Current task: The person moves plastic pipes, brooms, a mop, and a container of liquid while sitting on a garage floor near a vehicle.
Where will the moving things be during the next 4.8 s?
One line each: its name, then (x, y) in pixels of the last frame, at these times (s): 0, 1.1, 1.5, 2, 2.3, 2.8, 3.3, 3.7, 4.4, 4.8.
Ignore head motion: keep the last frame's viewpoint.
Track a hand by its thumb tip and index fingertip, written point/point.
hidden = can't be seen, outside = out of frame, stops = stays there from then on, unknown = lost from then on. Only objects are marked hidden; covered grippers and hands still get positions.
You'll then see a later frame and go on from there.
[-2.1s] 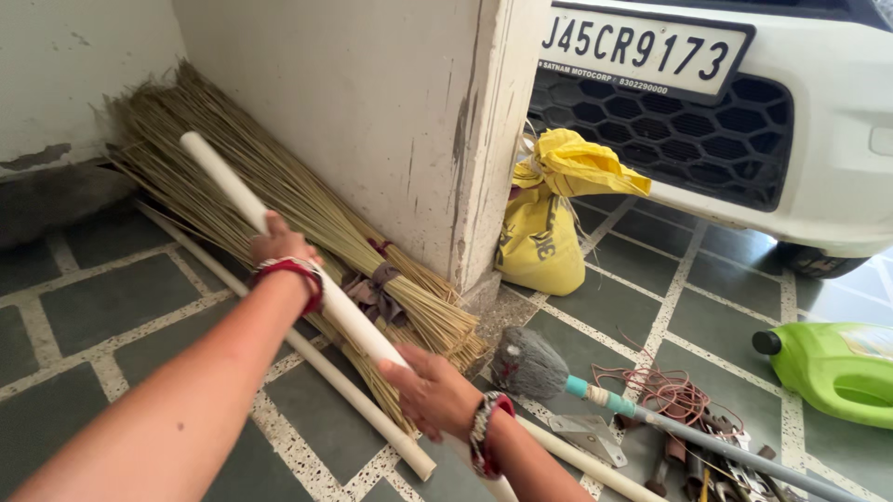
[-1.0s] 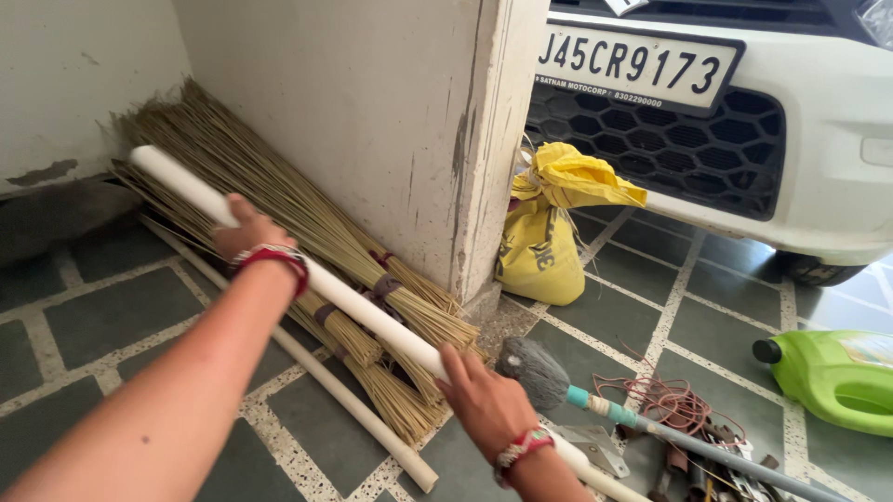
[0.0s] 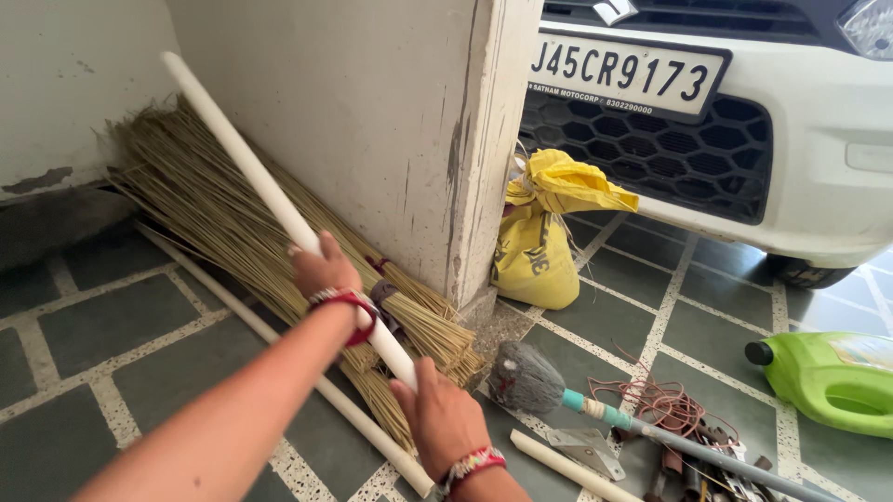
short white plastic pipe: (300, 234) (308, 257) (316, 296) (307, 313) (289, 288) (309, 273) (283, 298) (263, 312) (234, 333) (244, 340)
left hand: (321, 232)/(303, 248) (320, 242)/(317, 264) (241, 237)/(232, 259) (159, 238)/(147, 255) (240, 255)/(239, 272) (380, 314)/(370, 327) (362, 333)/(358, 338) (329, 340)/(299, 342) (290, 353)/(264, 354) (304, 364)/(273, 359)
right hand: (395, 385)/(421, 384) (431, 340)/(432, 373) (496, 374)/(487, 413) (532, 379)/(525, 415) (473, 356)/(458, 388) (426, 352)/(409, 375) (380, 362)/(372, 356) (349, 369)/(342, 359) (320, 377)/(315, 372) (323, 389)/(325, 382)

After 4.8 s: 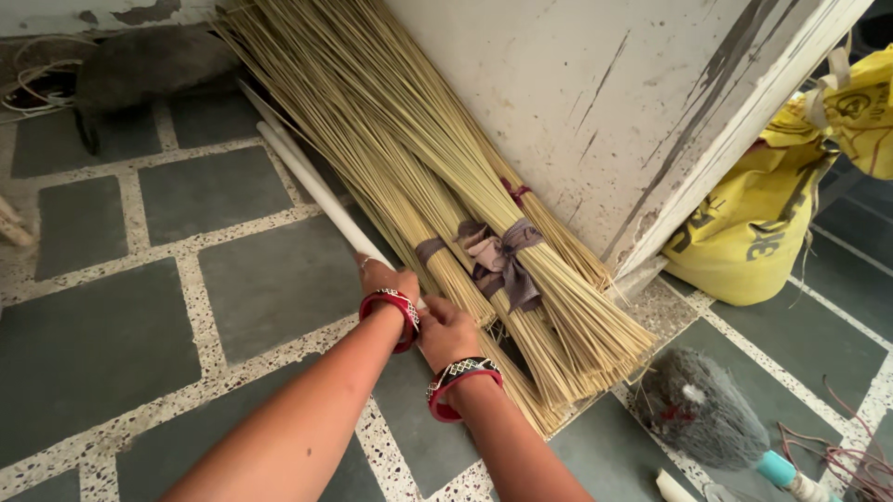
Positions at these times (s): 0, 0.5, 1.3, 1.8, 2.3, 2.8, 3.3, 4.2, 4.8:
long cream plastic pipe: (675, 489) (675, 489) (675, 489) (675, 489) (675, 489) (675, 489) (675, 489) outside outside
left hand: (400, 269)/(366, 252) (409, 295)/(359, 266) (496, 267)/(458, 240) (671, 297)/(625, 276) outside outside outside outside outside
right hand: (421, 308)/(422, 298) (424, 330)/(421, 325) (513, 303)/(504, 293) (759, 339)/(742, 316) outside outside outside outside outside

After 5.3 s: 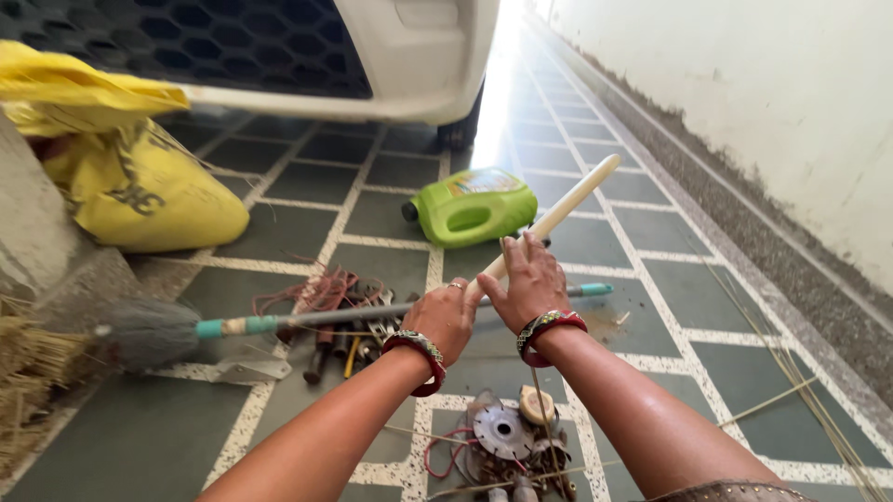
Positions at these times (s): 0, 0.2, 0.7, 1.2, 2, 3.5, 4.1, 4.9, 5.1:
long cream plastic pipe: (426, 323) (361, 323) (299, 253) (289, 243) (205, 227) (317, 309) (286, 302) (339, 294) (376, 281)
left hand: (477, 291)/(466, 291) (454, 282)/(444, 271) (408, 260)/(409, 245) (361, 237)/(366, 219) (281, 213)/(288, 198) (447, 225)/(444, 209) (459, 234)/(447, 214) (477, 219)/(458, 215) (475, 238)/(454, 226)
right hand: (485, 278)/(511, 238) (504, 250)/(520, 201) (462, 271)/(479, 256) (506, 213)/(530, 164) (547, 183)/(561, 197) (507, 158)/(512, 180) (595, 131)/(570, 157) (565, 147)/(534, 171) (574, 119)/(541, 151)

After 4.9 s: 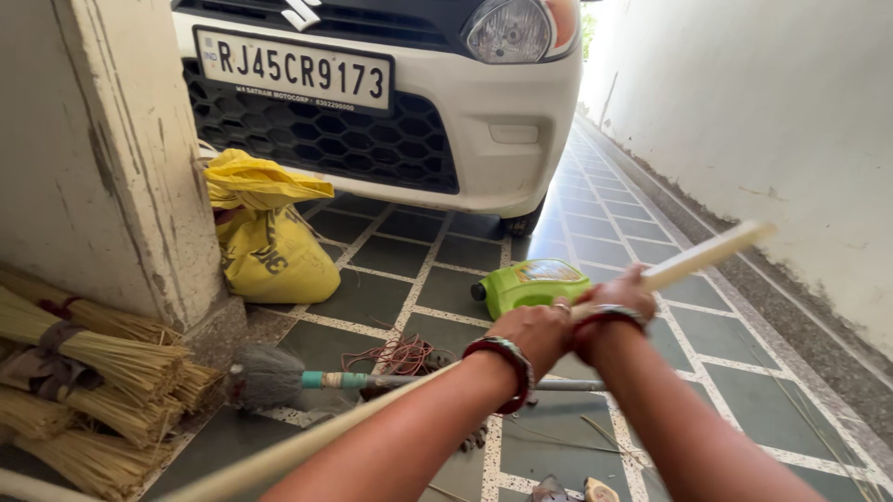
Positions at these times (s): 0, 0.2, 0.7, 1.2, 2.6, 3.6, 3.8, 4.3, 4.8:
long cream plastic pipe: (446, 374) (481, 367) (453, 371) (538, 335) (698, 280) (638, 258) (653, 220) (538, 213) (352, 195)
left hand: (577, 324)/(556, 316) (576, 341)/(552, 326) (558, 324)/(547, 312) (552, 352)/(529, 329) (550, 369)/(520, 364) (523, 390)/(510, 374) (513, 407)/(501, 423) (553, 288)/(531, 294) (445, 240)/(447, 256)
right hand: (657, 268)/(627, 285) (667, 246)/(635, 270) (636, 268)/(613, 287) (672, 264)/(651, 286) (635, 279)/(619, 300) (570, 296)/(574, 312) (592, 281)/(597, 300) (533, 299)/(546, 301) (530, 358)/(542, 337)

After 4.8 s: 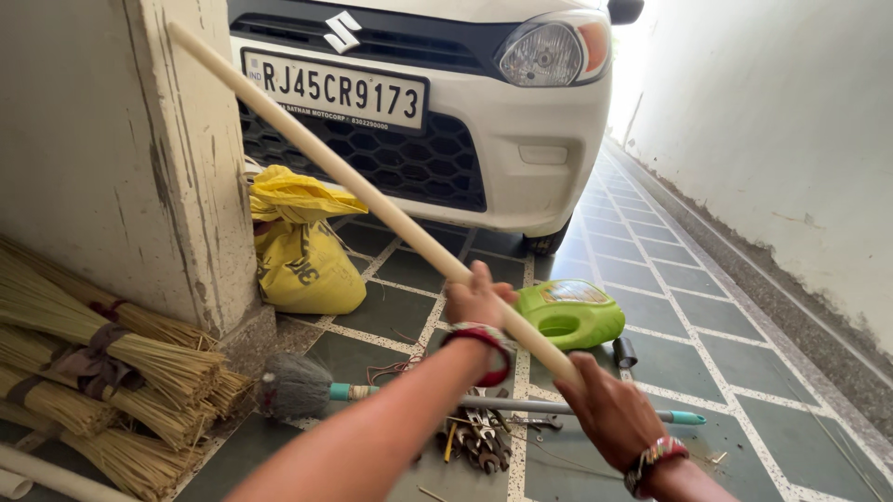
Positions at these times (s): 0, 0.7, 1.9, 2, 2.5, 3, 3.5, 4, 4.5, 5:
long cream plastic pipe: (391, 216) (314, 236) outside outside outside outside outside outside outside outside
left hand: (479, 263)/(479, 278) (391, 254)/(397, 268) (84, 370)/(43, 373) (64, 376)/(11, 387) outside (43, 421)/(9, 415) (36, 435)/outside (41, 450)/(11, 445) (78, 457)/(55, 450) (94, 465)/(41, 476)
right hand: (561, 383)/(573, 363) (548, 394)/(554, 366) (132, 432)/(121, 393) (109, 437)/(95, 396) (42, 456)/(66, 419) (35, 466)/(53, 431) (50, 477)/(66, 445) (80, 492)/(90, 462) (111, 495)/(106, 467) (124, 495)/(127, 465)

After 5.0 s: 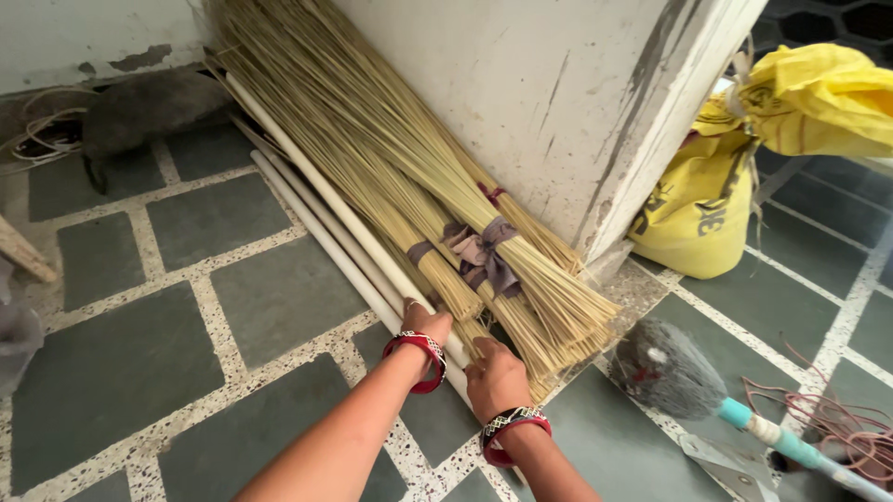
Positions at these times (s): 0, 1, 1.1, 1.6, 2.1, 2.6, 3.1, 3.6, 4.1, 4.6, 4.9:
long cream plastic pipe: (366, 237) (430, 322) stops
gray mop with teal-trimmed handle: (844, 474) (844, 474) (844, 474) (844, 474) (844, 474) (844, 474) outside outside outside outside outside
left hand: (443, 317)/(405, 302) (720, 354)/(679, 342) (759, 364)/(719, 359) outside outside outside outside outside outside outside outside
right hand: (474, 367)/(478, 338) (741, 379)/(726, 353) (783, 388)/(774, 361) outside outside outside outside outside outside outside outside

